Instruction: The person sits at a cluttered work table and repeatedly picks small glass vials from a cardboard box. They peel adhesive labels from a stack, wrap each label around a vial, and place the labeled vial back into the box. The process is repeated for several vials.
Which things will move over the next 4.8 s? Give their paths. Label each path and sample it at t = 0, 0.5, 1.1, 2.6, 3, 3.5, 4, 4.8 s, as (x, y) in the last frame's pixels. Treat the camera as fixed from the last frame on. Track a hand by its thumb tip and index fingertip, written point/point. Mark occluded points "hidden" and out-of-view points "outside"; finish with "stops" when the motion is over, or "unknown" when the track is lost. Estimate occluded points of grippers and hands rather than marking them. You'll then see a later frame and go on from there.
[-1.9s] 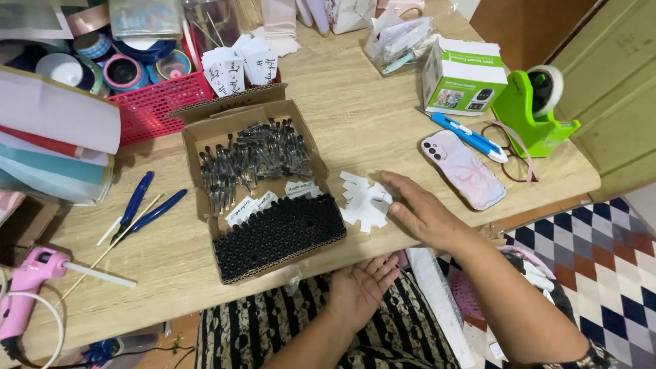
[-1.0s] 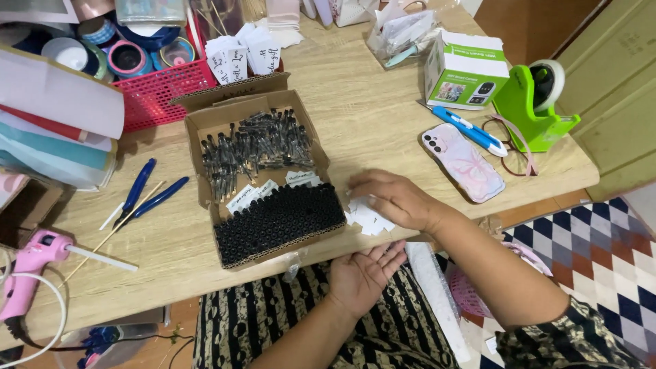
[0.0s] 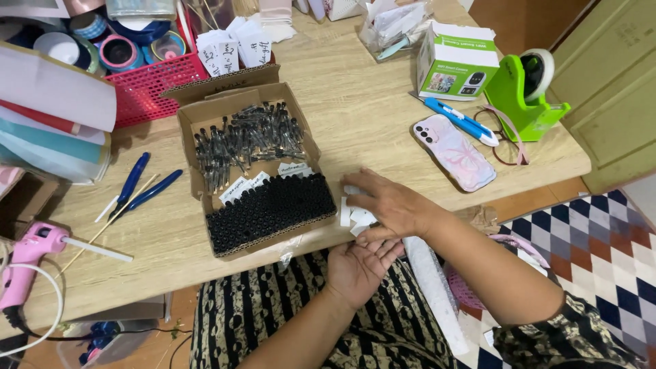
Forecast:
pile of white backing paper scraps: (358, 217) (358, 228) (359, 250) hidden (497, 261) (515, 268) (529, 273) (513, 278)
black plastic bag: (545, 275) (545, 275) (545, 275) (545, 275) (545, 275) (545, 275) (545, 275) (546, 294)
left hand: (352, 233)/(376, 219) (347, 227)/(366, 218) (351, 226)/(370, 219) (431, 258)/(427, 243) (481, 259)/(455, 233) (551, 268)/(545, 255) (544, 257)/(542, 260) (500, 243)/(494, 246)
right hand: (358, 242)/(345, 201) (350, 241)/(340, 195) (371, 255)/(352, 211) (429, 263)/(424, 243) (497, 266)/(484, 261) (548, 272)/(543, 280) (560, 272)/(546, 276) (499, 282)/(514, 270)

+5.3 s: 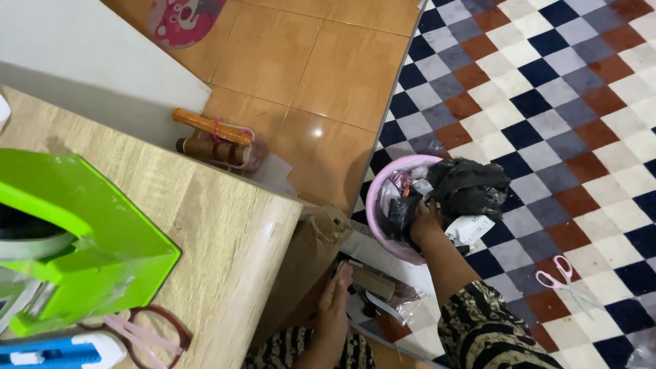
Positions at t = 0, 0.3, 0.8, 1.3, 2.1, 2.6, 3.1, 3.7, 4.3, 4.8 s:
black plastic bag: (456, 195) (456, 192) (451, 201) (440, 240) stops
left hand: (340, 278)/(344, 265) (332, 281)/(336, 271) (329, 294)/(337, 281) (334, 305)/(344, 286) outside unknown
right hand: (417, 225)/(417, 205) (414, 230)/(412, 208) (408, 221)/(417, 199) (422, 209)/(427, 197) (377, 189)/(376, 167) (259, 356)/(264, 307) unknown

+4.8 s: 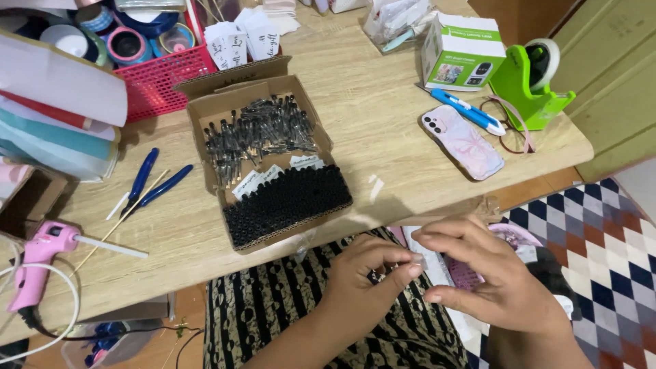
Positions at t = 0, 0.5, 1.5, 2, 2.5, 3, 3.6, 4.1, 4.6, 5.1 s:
left hand: (419, 268)/(419, 263) (455, 279)/(457, 272) (465, 269)/(471, 260) (475, 270)/(480, 261) (474, 269)/(480, 261) (463, 261)/(473, 253) (255, 240)/(254, 229) (195, 192)/(190, 176) (199, 182)/(201, 174) (199, 186)/(204, 179)
right hand: (426, 299)/(426, 240) (467, 280)/(462, 273) (559, 266)/(557, 264) (556, 264)/(558, 265) (566, 260)/(568, 261) (511, 225)/(516, 233) (382, 187)/(387, 182) (309, 153)/(291, 146) (332, 169)/(298, 177) (296, 170)/(284, 173)

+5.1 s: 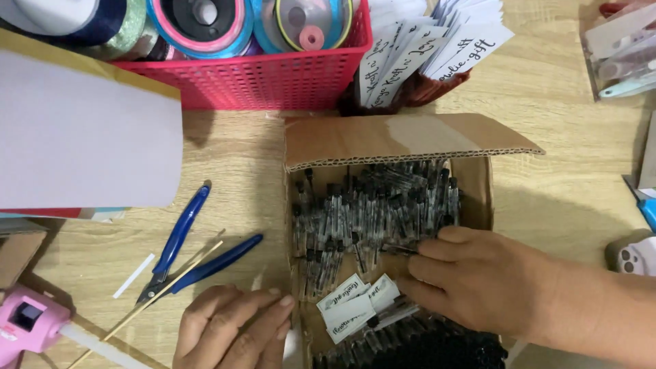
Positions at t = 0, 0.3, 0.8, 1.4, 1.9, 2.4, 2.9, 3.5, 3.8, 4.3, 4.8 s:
small glass vial with black cap: hidden hidden hidden hidden hidden (394, 289) (523, 282) (514, 281) (514, 281) (513, 275) outside
left hand: (284, 315)/(293, 297) (284, 314)/(292, 301) (279, 326)/(284, 307) (276, 331)/(285, 309) (274, 330)/(283, 308) (255, 341)/(262, 322) outside outside outside outside outside
right hand: (420, 286)/(399, 279) (411, 302)/(383, 292) (365, 324)/(353, 324) (370, 309)/(342, 307) (386, 297)/(373, 297) (404, 311)/(379, 295) (527, 296)/(514, 279) (525, 265)/(527, 236) (542, 286)/(552, 255) (517, 289)/(515, 277) outside

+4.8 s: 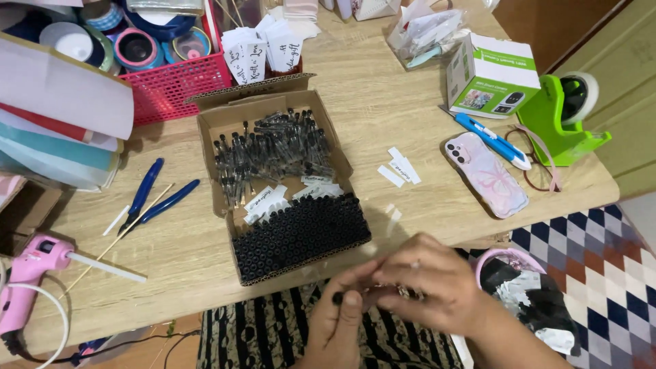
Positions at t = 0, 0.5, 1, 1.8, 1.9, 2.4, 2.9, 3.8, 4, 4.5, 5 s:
small glass vial with black cap: (354, 297) (312, 306) (305, 313) (314, 315) (318, 317) (322, 317) (324, 320) (335, 314) (334, 327) (317, 354) (321, 361)
small bunch of white labels: (402, 167) (402, 167) (390, 168) (372, 211) stops
adhesive label with black script: hidden hidden hidden hidden (371, 202) (370, 203) (369, 204) (386, 309) (382, 328) (366, 344) (367, 362)
left hand: (356, 292)/(375, 267) (325, 293)/(344, 283) (320, 303)/(340, 294) (327, 307)/(347, 297) (333, 309)/(352, 298) (337, 309)/(355, 301) (341, 313)/(357, 301) (358, 318)/(366, 308) (368, 331)/(368, 332) (356, 352)/(353, 352) (365, 360)/outside
right hand: (376, 290)/(378, 270) (386, 223)/(383, 187) (377, 187)/(379, 153) (386, 220)/(394, 166) (381, 216)/(392, 169) (383, 214)/(382, 174) (384, 214)/(382, 178) (396, 313)/(418, 327) (392, 346)/(415, 361) (380, 341)/(405, 281) (385, 363)/(406, 293)

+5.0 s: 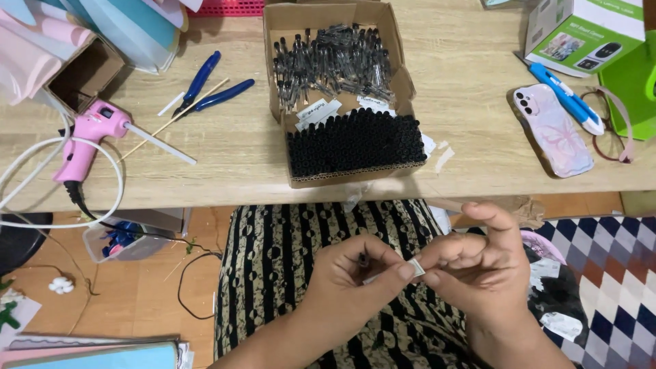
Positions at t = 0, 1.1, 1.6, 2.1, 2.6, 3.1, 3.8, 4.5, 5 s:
small glass vial with black cap: (363, 262) (367, 263) (365, 258) (370, 261) (367, 259) (369, 257) (360, 259) (351, 260) (339, 246)
adhesive label with black script: (412, 269) (412, 271) (412, 268) (418, 272) (417, 272) (414, 268) (416, 253) (398, 241) (398, 240)
white label backing strip: hidden hidden hidden hidden hidden hidden hidden (428, 244) (498, 164)
left hand: (409, 267)/(399, 275) (413, 270)/(402, 279) (411, 266)/(402, 274) (416, 271)/(404, 279) (414, 270)/(406, 276) (414, 269)/(403, 269) (416, 266)/(416, 249) (388, 243)/(390, 243) (373, 232)/(377, 231)
right hand: (425, 277)/(465, 211) (422, 271)/(458, 225) (422, 273)/(456, 218) (423, 273)/(463, 237) (427, 275)/(465, 233) (425, 271)/(466, 245) (423, 260)/(471, 249) (448, 247)/(496, 243) (527, 175)/(567, 177)

